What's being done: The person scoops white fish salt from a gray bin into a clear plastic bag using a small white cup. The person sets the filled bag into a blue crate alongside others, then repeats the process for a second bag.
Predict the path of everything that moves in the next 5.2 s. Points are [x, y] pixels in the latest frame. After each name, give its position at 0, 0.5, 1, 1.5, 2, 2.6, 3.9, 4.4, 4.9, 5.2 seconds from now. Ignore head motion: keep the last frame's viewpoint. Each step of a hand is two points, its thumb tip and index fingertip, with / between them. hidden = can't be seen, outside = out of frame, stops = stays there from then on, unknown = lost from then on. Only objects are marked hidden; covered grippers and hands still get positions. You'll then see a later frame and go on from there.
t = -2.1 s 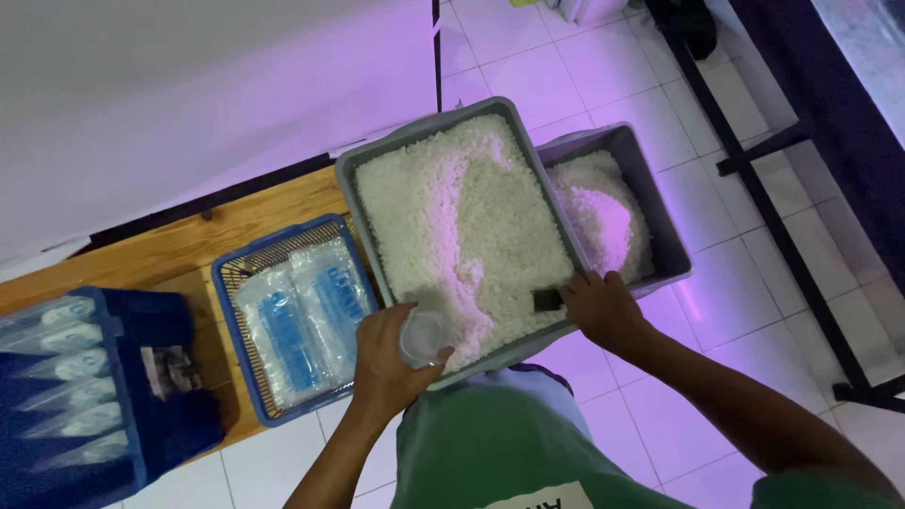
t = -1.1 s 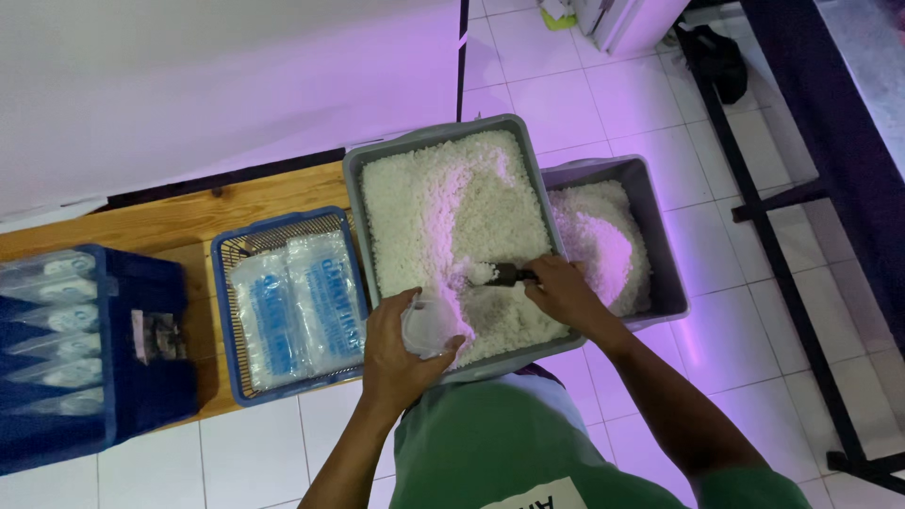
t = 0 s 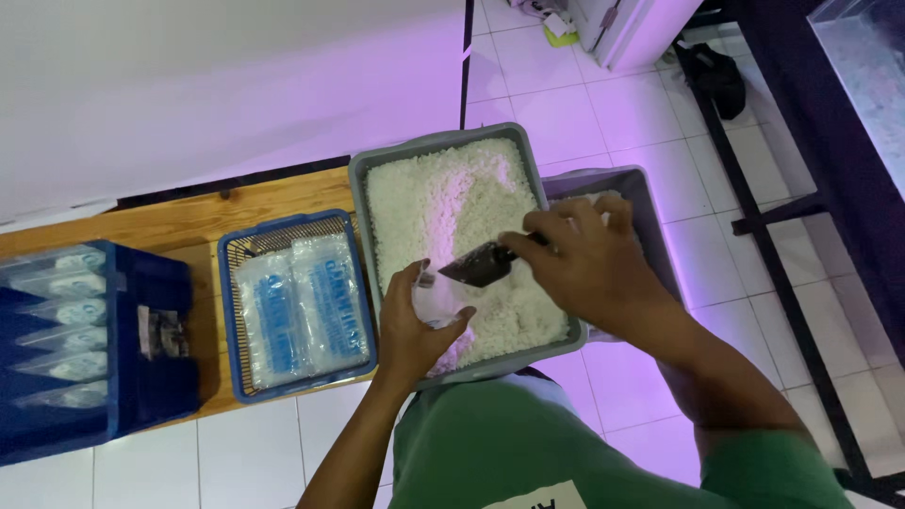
clear plastic salt bag with blue print: [443, 303] [425, 322] [430, 315] [451, 300] [443, 304] [445, 296] [448, 299] stops
small black scoop: [491, 262] [506, 195] [490, 259] [517, 235] [476, 276] [488, 285] [503, 244] [486, 260] [515, 243] [496, 253]
left hand: [470, 311]/[424, 264] [470, 358]/[408, 274] [462, 339]/[421, 284] [477, 323]/[439, 269] [474, 318]/[432, 264] [471, 316]/[430, 265] [477, 320]/[436, 266] stops
right hand: [528, 246]/[515, 241] [533, 195]/[523, 181] [504, 250]/[500, 245] [551, 224]/[543, 209] [529, 267]/[500, 258] [503, 286]/[506, 280] [543, 239]/[533, 223] [501, 254]/[491, 244] [543, 238]/[531, 228] [532, 239]/[525, 233]

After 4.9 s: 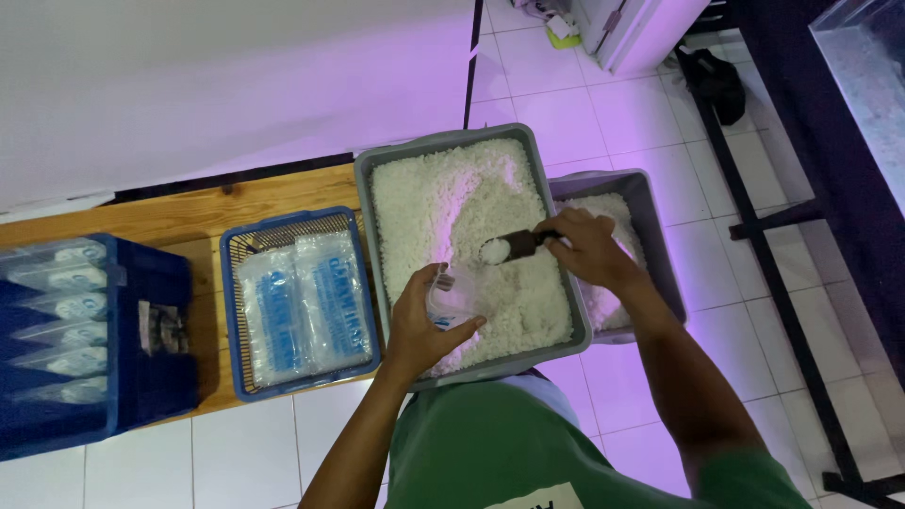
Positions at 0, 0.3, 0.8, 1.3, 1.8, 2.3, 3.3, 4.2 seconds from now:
small black scoop: [519, 245] [503, 255] [516, 256] [493, 284] [529, 257] [475, 287] [490, 275] [474, 285]
right hand: [547, 240]/[535, 230] [539, 241]/[532, 235] [561, 257]/[545, 242] [509, 281]/[526, 279] [555, 262]/[552, 248] [512, 287]/[495, 281] [508, 267]/[499, 258] [507, 280]/[493, 274]

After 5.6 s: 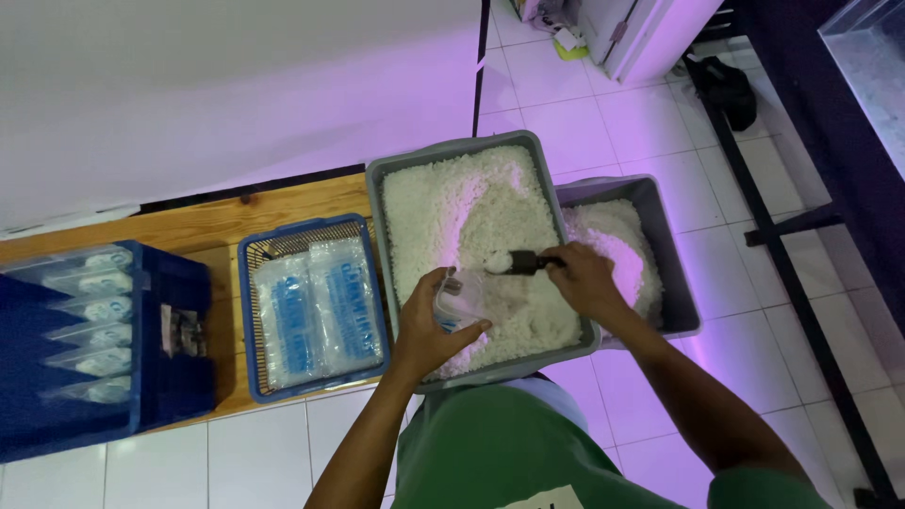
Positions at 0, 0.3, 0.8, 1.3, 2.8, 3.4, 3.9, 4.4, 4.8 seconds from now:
small black scoop: [523, 262] [527, 257] [508, 269] [495, 245] [509, 254] [503, 276] [541, 253] [466, 293] [517, 226]
right hand: [548, 267]/[543, 254] [563, 257]/[554, 238] [546, 263]/[533, 252] [511, 240]/[504, 228] [548, 250]/[538, 239] [517, 277]/[514, 263] [573, 254]/[566, 243] [496, 293]/[489, 289] [549, 230]/[545, 210]

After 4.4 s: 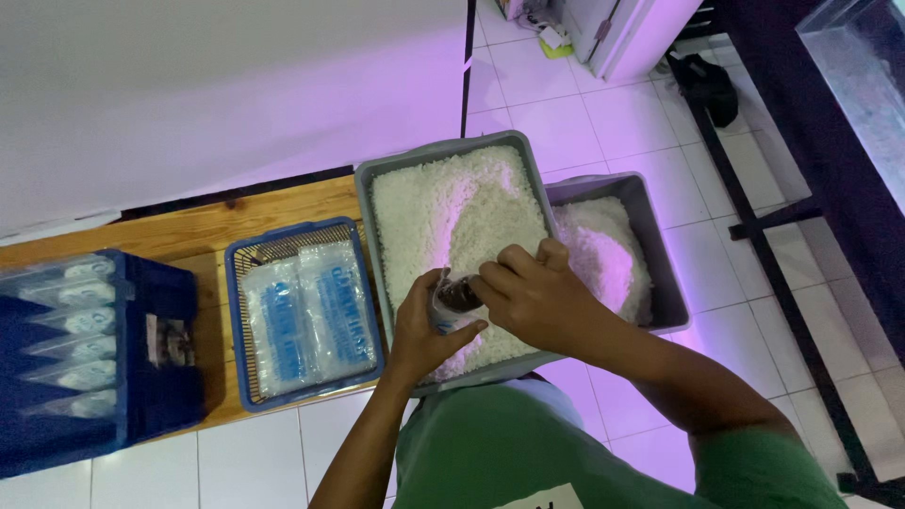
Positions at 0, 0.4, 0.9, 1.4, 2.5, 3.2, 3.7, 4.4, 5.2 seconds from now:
clear plastic salt bag with blue print: [454, 310] [457, 302] [453, 301] [458, 301] [463, 301] [432, 315] [478, 286] [416, 262] [433, 270]
small black scoop: [461, 293] [510, 223] [486, 255] [517, 271] [512, 270] [539, 319] [587, 323] stops
left hand: [482, 326]/[444, 271] [480, 325]/[442, 272] [477, 324]/[437, 270] [482, 326]/[444, 271] [488, 331]/[445, 272] [463, 324]/[416, 284] [495, 332]/[457, 245] [424, 254]/[408, 241] [446, 264]/[428, 251]
right hand: [491, 292]/[483, 288] [541, 227]/[536, 208] [498, 255]/[493, 241] [542, 269]/[531, 259] [550, 273]/[540, 258] [514, 334]/[513, 293] [472, 349]/[464, 320] [496, 296]/[490, 303] [490, 298]/[485, 284]

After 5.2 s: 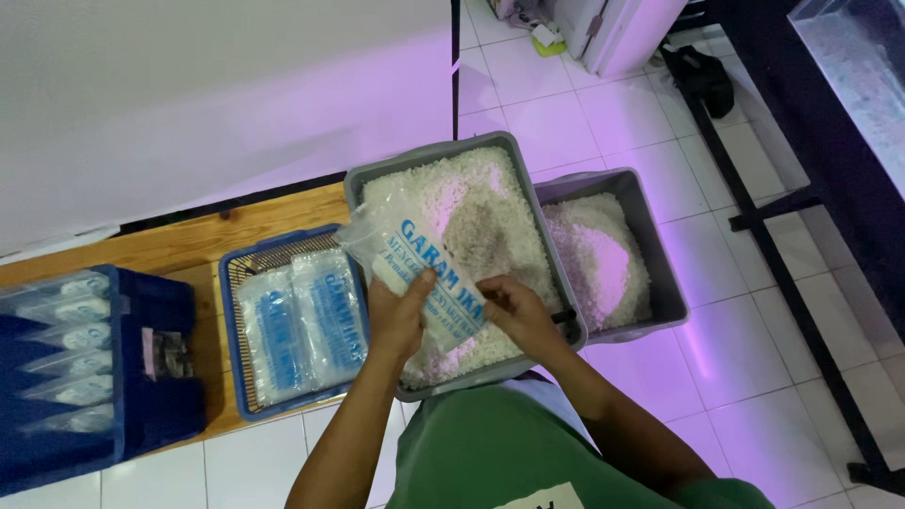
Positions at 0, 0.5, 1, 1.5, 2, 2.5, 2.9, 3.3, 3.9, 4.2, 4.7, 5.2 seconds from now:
clear plastic salt bag with blue print: [421, 276] [454, 274] [462, 319] [460, 325] [447, 326] [436, 319] [443, 316] [453, 324] stops
left hand: [433, 270]/[416, 257] [475, 325]/[457, 279] [478, 350]/[467, 305] [461, 368]/[463, 322] [453, 361]/[448, 313] [455, 354]/[441, 308] [458, 355]/[448, 304] [470, 352]/[460, 306] [470, 358]/[460, 316] [471, 349]/[461, 311] [472, 351]/[460, 312] [468, 356]/[457, 315]
right hand: [480, 302]/[475, 287] [462, 334]/[449, 312] [465, 294]/[461, 285] [457, 260]/[443, 258] [449, 257]/[446, 261] [484, 249]/[481, 245] [477, 280]/[484, 281] [447, 313]/[440, 279] [456, 275]/[454, 262] [436, 295]/[432, 269] [435, 290]/[438, 283] [469, 276]/[474, 264]

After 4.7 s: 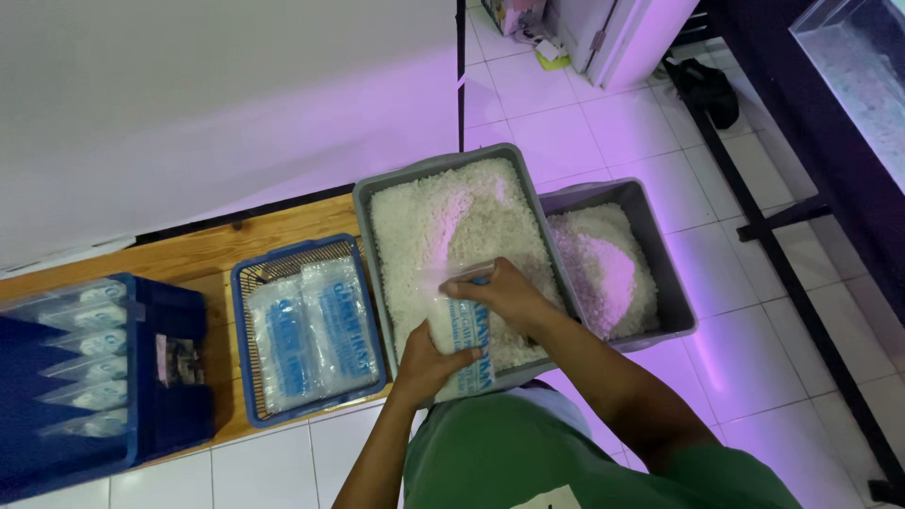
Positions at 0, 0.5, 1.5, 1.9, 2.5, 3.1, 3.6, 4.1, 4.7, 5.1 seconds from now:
clear plastic salt bag with blue print: [461, 334] [457, 333] [458, 334] [460, 333] [458, 331] [456, 333] [459, 335] [467, 331] [470, 328] [433, 312]
left hand: [479, 356]/[467, 319] [475, 361]/[464, 321] [475, 361]/[462, 319] [478, 360]/[464, 318] [478, 356]/[467, 316] [475, 354]/[461, 315] [476, 357]/[461, 319] [485, 355]/[470, 317] [491, 351]/[475, 318] [447, 337]/[426, 299]
right hand: [442, 295]/[445, 289] [475, 281]/[480, 270] [458, 288]/[465, 277] [454, 282]/[460, 279] [439, 281]/[443, 280] [420, 281]/[428, 281] [420, 289]/[426, 291] [449, 275]/[452, 277] [470, 265]/[469, 260] [438, 349]/[434, 319]

